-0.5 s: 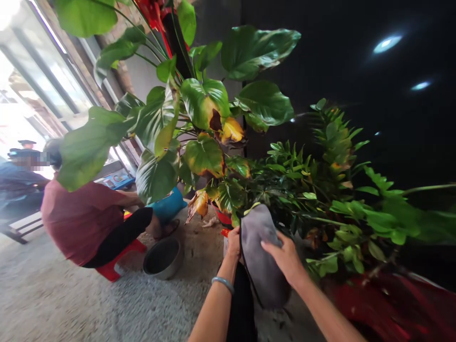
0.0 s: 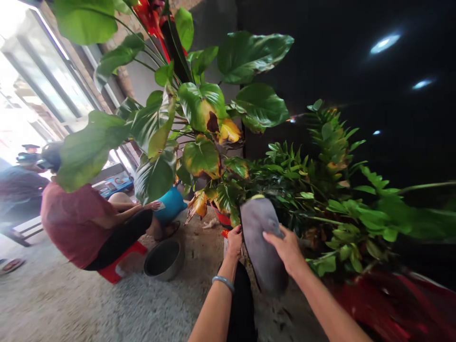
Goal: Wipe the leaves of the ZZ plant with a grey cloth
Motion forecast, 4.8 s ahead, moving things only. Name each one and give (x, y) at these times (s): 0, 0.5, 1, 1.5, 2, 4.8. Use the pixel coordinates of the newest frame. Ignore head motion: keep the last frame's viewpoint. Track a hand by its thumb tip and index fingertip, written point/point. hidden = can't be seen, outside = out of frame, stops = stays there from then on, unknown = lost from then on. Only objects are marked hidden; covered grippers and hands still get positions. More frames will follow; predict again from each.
grey cloth: (264, 243) (278, 229) (281, 240) (279, 234) (257, 228) hidden
left hand: (250, 231)/(250, 228) (251, 231)/(250, 228) (252, 231)/(251, 229) (252, 231)/(251, 229) (247, 229)/(248, 227) (345, 246)/(338, 228)
right hand: (264, 233)/(264, 228) (280, 222)/(282, 222) (286, 231)/(289, 231) (280, 230)/(283, 229) (258, 227)/(259, 222) unknown

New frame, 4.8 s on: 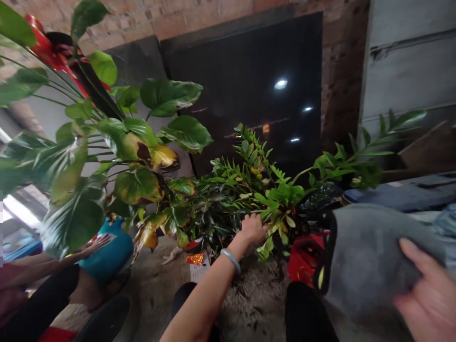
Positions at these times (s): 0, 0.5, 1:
grey cloth: hidden (308, 278) (285, 279)

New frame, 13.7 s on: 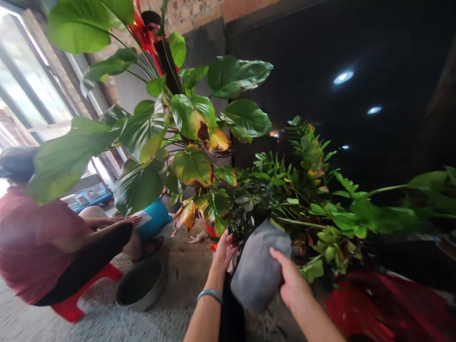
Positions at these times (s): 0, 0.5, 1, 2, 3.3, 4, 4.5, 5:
grey cloth: (260, 266) (254, 263) (268, 252) (372, 270) (364, 283) (325, 297) (329, 245) (376, 235)
left hand: (229, 227)/(234, 233) (231, 227)/(238, 233) (234, 228)/(237, 235) (280, 277)/(286, 279) (290, 273)/(291, 277) (288, 273)/(290, 277) stops
right hand: (268, 245)/(268, 246) (256, 251)/(258, 251) (272, 243)/(272, 245) (387, 266)/(387, 269) (392, 277)/(388, 279) (350, 277)/(351, 280) (346, 242)/(345, 241) (381, 238)/(386, 235)

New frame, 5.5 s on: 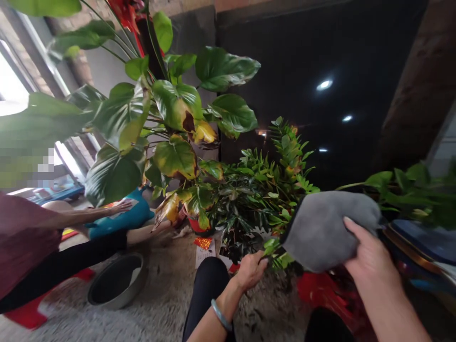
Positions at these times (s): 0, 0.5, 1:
grey cloth: (328, 231) (330, 252) hidden
right hand: (336, 223)/(339, 221) (331, 236)/(335, 234) unknown

